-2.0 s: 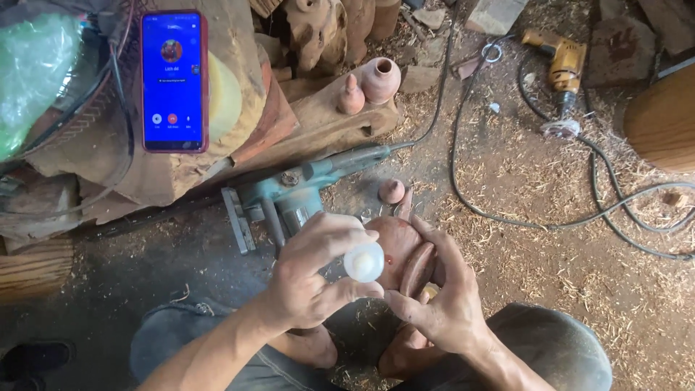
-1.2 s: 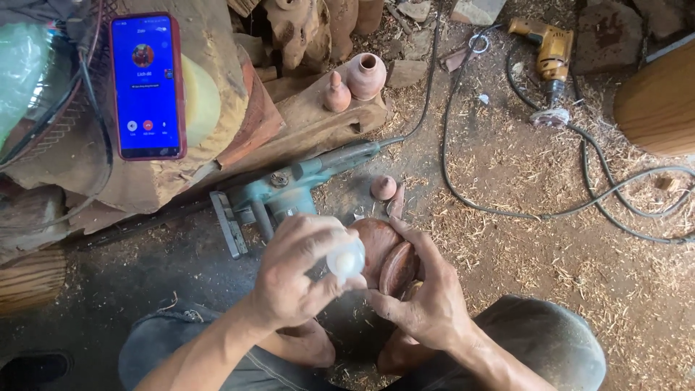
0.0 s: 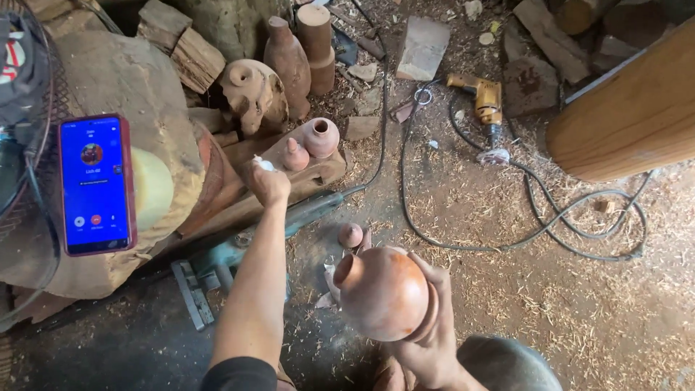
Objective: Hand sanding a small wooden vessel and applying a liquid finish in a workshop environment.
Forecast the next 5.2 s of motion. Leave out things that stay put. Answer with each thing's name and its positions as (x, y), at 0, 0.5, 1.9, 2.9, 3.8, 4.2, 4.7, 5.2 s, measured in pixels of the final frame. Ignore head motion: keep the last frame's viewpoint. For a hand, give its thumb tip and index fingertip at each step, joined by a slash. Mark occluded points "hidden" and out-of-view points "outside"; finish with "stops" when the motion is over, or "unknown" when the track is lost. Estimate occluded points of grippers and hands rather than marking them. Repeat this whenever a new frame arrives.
round wooden vessel with a foot: (386, 293) (405, 289) (544, 266) outside (474, 379) (467, 352) stops
small white glue bottle: (264, 166) (252, 263) stops
folded piece of sandpaper: (325, 300) (325, 300) (351, 293) (348, 295) outside outside outside outside
left hand: (269, 170)/(264, 162) (317, 218)/(287, 203) (351, 285)/(324, 284) (342, 249)/(321, 233) (471, 369)/(455, 358) outside outside/(482, 364) outside/(458, 358)
right hand: (383, 338)/(415, 260) (429, 338)/(392, 275) (601, 269)/(550, 219) outside/(577, 375) (501, 380)/(508, 356) (490, 349)/(497, 331) (491, 347)/(494, 329) (497, 345)/(499, 329)

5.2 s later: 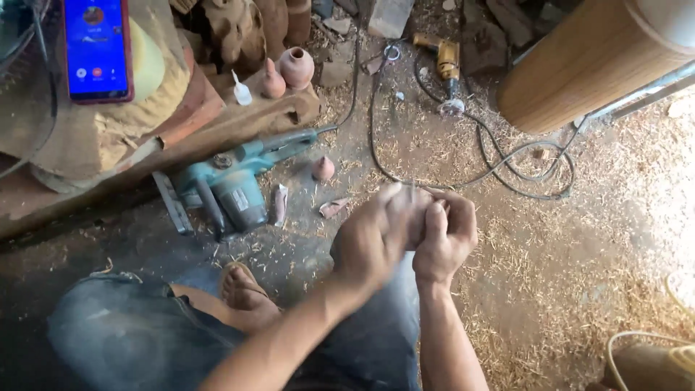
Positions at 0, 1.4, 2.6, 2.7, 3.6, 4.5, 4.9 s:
folded piece of sandpaper: (402, 203) (409, 196) (401, 202) (397, 176) (396, 174) (396, 161) (403, 179)
left hand: (403, 207)/(401, 189) (415, 198)/(412, 192) (407, 203)/(404, 197) (405, 181)/(382, 200) (407, 178)/(390, 202) (404, 163)/(383, 181) (406, 189)/(384, 198)
right hand: (432, 206)/(434, 197) (437, 194)/(431, 186) (426, 208)/(424, 197) (426, 208)/(424, 196) (420, 200)/(423, 188) (420, 210)/(419, 197) (434, 211)/(429, 190)

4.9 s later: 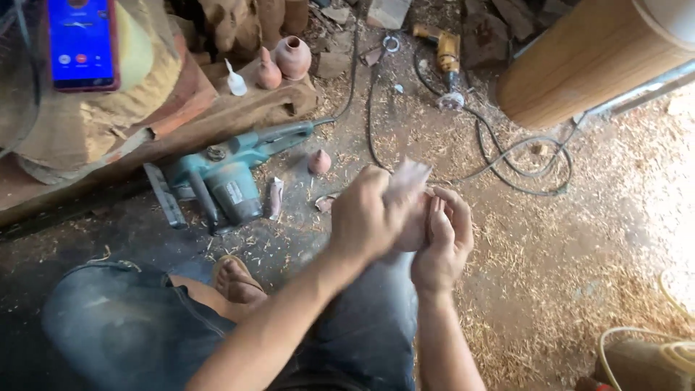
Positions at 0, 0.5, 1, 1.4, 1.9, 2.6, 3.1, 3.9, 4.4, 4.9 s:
round wooden vessel with a foot: (413, 223) (407, 225) (387, 222) (393, 221) (405, 226) (403, 226) (408, 218) (398, 227) (407, 226) (407, 224)
folded piece of sandpaper: (407, 179) (401, 211) (395, 168) (395, 171) (386, 211) (418, 175) (402, 219) (388, 187) (411, 210) (403, 189)
left hand: (409, 189)/(387, 197) (409, 215)/(410, 202) (395, 173)/(379, 187) (399, 177)/(382, 173) (401, 212)/(393, 200) (421, 181)/(398, 196) (412, 226)/(397, 229) (395, 186)/(379, 205) (415, 223)/(410, 210) (409, 186)/(406, 195)
right hand: (437, 213)/(433, 191) (421, 210)/(423, 201) (412, 210)/(410, 205) (422, 208)/(414, 205) (446, 230)/(435, 196) (421, 213)/(435, 203) (434, 214)/(440, 204) (418, 228)/(429, 213) (428, 217)/(429, 213) (424, 208)/(420, 212)

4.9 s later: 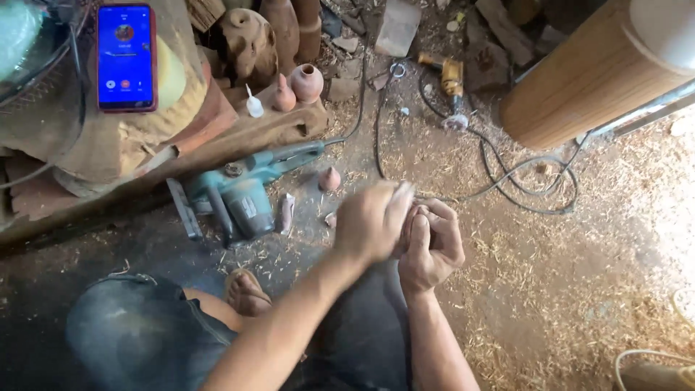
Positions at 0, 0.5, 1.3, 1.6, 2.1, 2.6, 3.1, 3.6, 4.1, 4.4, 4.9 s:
round wooden vessel with a foot: (406, 230) (389, 233) (403, 229) (410, 221) (405, 223) (401, 227) (412, 222) (417, 224) (411, 222) (399, 229) (401, 224)
folded piece of sandpaper: (402, 197) (397, 185) (392, 215) (409, 215) (401, 219) (386, 193) (403, 193) (415, 192) (405, 221) (383, 163) (386, 212)
left hand: (407, 193)/(404, 202) (396, 191)/(384, 198) (401, 219)/(402, 206) (416, 225)/(413, 202) (410, 225)/(400, 227) (392, 192)/(383, 211) (407, 197)/(396, 207) (423, 199)/(402, 211) (407, 228)/(402, 229) (393, 168)/(377, 177) (398, 211)/(393, 210)
right hand: (421, 214)/(418, 219) (404, 219)/(404, 224) (422, 222)/(428, 211) (425, 214)/(436, 204) (415, 218)/(429, 208) (424, 222)/(433, 205) (417, 219)/(435, 201) (406, 231)/(426, 205) (420, 216)/(429, 198) (408, 250)/(422, 211) (416, 218)/(426, 198)

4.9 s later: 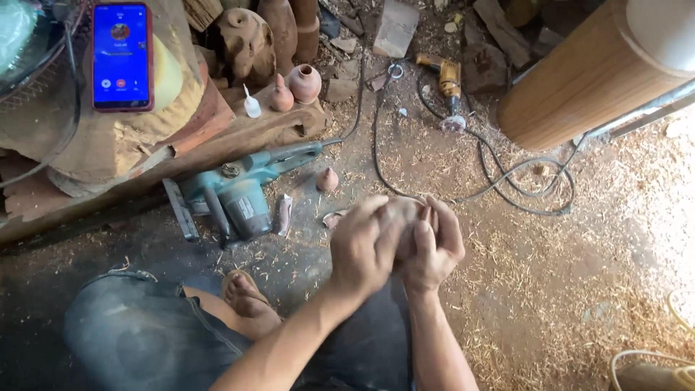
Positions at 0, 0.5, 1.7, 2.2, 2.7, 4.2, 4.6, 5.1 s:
folded piece of sandpaper: (389, 217) (408, 218) (395, 208) (376, 164) (392, 218) (398, 197) (395, 190) (410, 214)
left hand: (401, 216)/(396, 214) (417, 223)/(412, 199) (407, 207)/(398, 217) (383, 161)/(375, 177) (396, 223)/(394, 211) (403, 192)/(390, 205) (400, 184)/(381, 204) (419, 220)/(411, 214)
right hand: (419, 222)/(428, 201) (431, 218)/(437, 199) (425, 221)/(430, 208) (429, 218)/(433, 203) (415, 210)/(413, 196) (398, 229)/(412, 215) (419, 221)/(428, 208) (438, 219)/(439, 203)

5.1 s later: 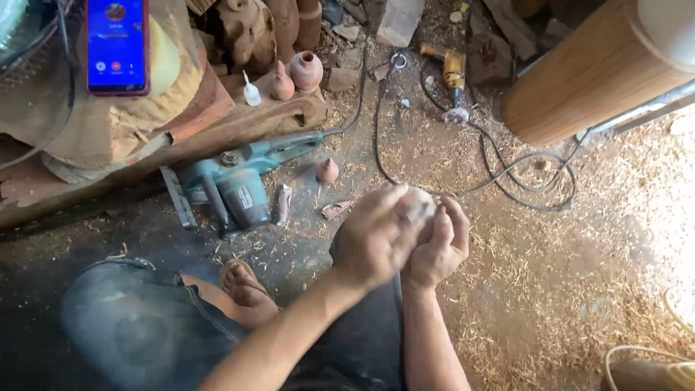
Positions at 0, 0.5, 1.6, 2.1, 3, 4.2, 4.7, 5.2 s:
round wooden vessel with a foot: (417, 219) (416, 231) (415, 222) (413, 226) (415, 223) (405, 240) (406, 229) (419, 230)
folded piece of sandpaper: (414, 209) (390, 198) (399, 195) (401, 189) (414, 191) (401, 209) (400, 221) (408, 190)
left hand: (423, 215)/(416, 208) (385, 187)/(378, 209) (405, 195)/(380, 218) (405, 187)/(382, 208) (422, 187)/(398, 198) (405, 204)/(382, 226) (409, 226)/(392, 256) (416, 191)/(395, 204)
right hand: (442, 214)/(443, 198) (430, 253)/(444, 196) (422, 225)/(427, 193) (429, 221)/(434, 191) (444, 206)/(426, 184) (421, 207)/(406, 201) (425, 194)/(409, 192) (454, 234)/(444, 210)

